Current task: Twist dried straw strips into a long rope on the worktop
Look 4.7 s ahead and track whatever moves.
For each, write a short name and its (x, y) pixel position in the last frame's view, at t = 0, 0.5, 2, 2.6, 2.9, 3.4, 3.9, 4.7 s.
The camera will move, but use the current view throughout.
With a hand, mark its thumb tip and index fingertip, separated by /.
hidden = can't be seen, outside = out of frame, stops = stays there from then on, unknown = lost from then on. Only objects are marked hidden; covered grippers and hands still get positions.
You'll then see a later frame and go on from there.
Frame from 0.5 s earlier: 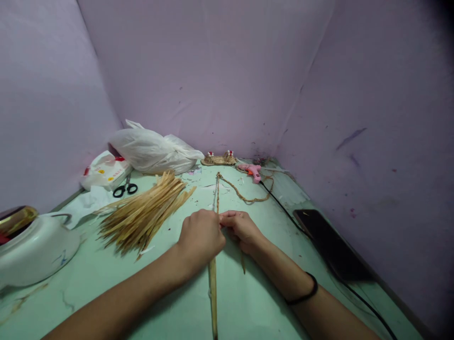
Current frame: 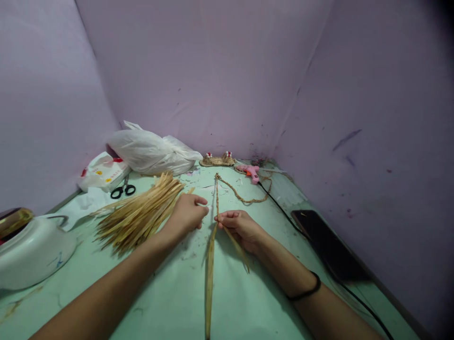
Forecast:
left hand: (210, 213)/(209, 209) (215, 227)/(214, 229) (217, 229)/(215, 231) (220, 247)/(220, 246) (214, 213)/(212, 223) (215, 227)/(215, 230) (217, 230)/(214, 233) (214, 232)/(215, 236)
right hand: (217, 222)/(218, 222) (219, 224)/(216, 225) (219, 226)/(222, 229) (219, 229)/(218, 228) (218, 222)/(222, 227) (221, 227)/(220, 226) (220, 240)/(218, 246) (218, 228)/(219, 232)

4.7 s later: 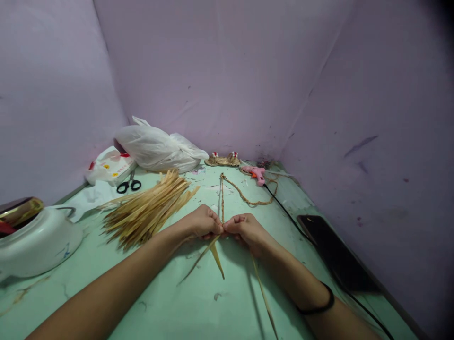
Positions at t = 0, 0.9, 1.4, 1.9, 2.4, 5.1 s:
left hand: (220, 232)/(221, 236) (233, 256)/(230, 255) (221, 233)/(221, 236) (220, 234)/(218, 236) (221, 231)/(217, 232) unknown
right hand: (224, 228)/(225, 232) (224, 230)/(225, 229) (224, 234)/(225, 230) (229, 243)/(224, 249) (228, 225)/(226, 232) (146, 137)/(147, 138)

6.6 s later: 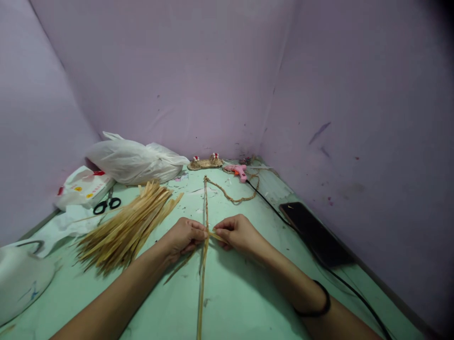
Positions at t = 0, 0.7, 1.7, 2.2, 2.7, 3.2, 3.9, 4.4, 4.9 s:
pale dried straw strip: (221, 240) hidden (248, 270) (245, 264) (242, 259) (201, 288) (201, 292) (202, 295) (194, 328)
left hand: (210, 236)/(204, 240) (208, 239)/(206, 242) (210, 241)/(205, 244) (207, 239)/(205, 243) (206, 236)/(207, 240) (211, 236)/(209, 242) (208, 235)/(206, 238) (202, 242)/(200, 250) unknown

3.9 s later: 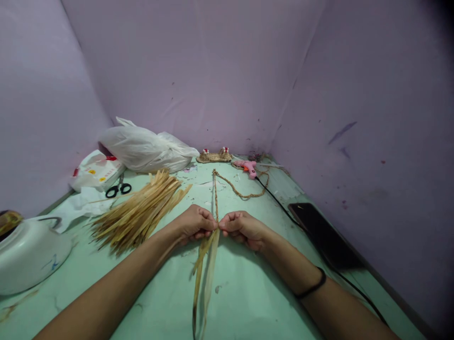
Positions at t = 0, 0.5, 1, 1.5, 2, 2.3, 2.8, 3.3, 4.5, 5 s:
braided straw rope: (216, 198) (214, 198) (216, 199) (216, 198) (218, 199) (217, 198) (216, 197) (215, 201) (216, 198) (209, 206)
pale dried straw strip: (209, 279) (209, 281) (202, 311) (201, 276) (204, 279) (203, 280) (204, 280) (167, 277) (182, 294) (188, 292)
left hand: (218, 226)/(215, 228) (211, 233)/(208, 240) unknown
right hand: (220, 227)/(222, 227) (219, 229)/(219, 230) (220, 229)/(222, 228) (217, 231)/(220, 229) (224, 234)/(224, 239) (220, 243)/(219, 249) (219, 227)/(219, 231) (218, 233)/(219, 234) (225, 230)/(224, 232) (198, 190)/(200, 191)

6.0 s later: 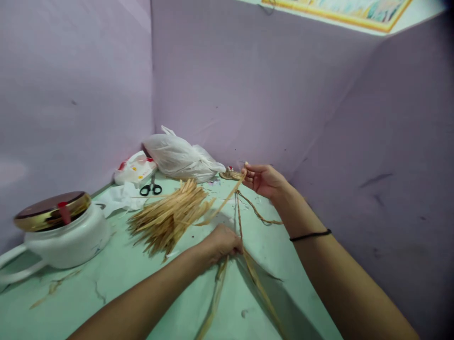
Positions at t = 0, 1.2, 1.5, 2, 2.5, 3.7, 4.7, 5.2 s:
braided straw rope: (239, 219) (246, 216) (248, 216) stops
pale dried straw strip: (215, 297) (218, 299) (220, 299) (226, 302) (228, 300) (222, 314) hidden hidden
golden dried straw strip: (226, 200) (302, 308) (311, 316) (275, 309) (191, 268) (216, 312) outside (226, 316)
left hand: (244, 252)/(241, 251) (247, 246)/(243, 250) (247, 246)/(245, 249) (248, 250)/(247, 256) (258, 246)/(248, 252) (249, 248)/(243, 257) (256, 249)/(253, 257) (255, 255)/(254, 263)
right hand: (245, 169)/(245, 169) (249, 247)/(250, 251) (252, 251)/(253, 257) (255, 252)/(257, 257) (250, 249)/(249, 246) (252, 249)/(255, 249) (252, 255)/(251, 253) (254, 253)/(252, 256)

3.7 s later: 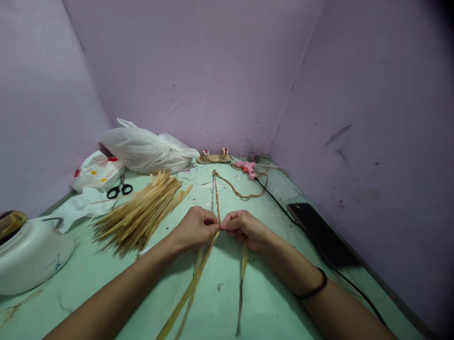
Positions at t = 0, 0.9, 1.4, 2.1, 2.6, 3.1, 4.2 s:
golden dried straw strip: (186, 295) (177, 324) (196, 296) (194, 292) (191, 293) (191, 292) hidden
left hand: (218, 228)/(213, 237) (223, 227)/(221, 235) (225, 232)/(223, 240) (224, 235)/(221, 244) (222, 239)/(224, 244) (223, 237)/(221, 242) (230, 253)/(224, 262)
right hand: (222, 227)/(225, 227) (220, 233)/(221, 232) (225, 231)/(224, 234) (235, 233)/(235, 239) (230, 262)/(220, 254) (223, 232)/(229, 239) (220, 237)/(225, 238)

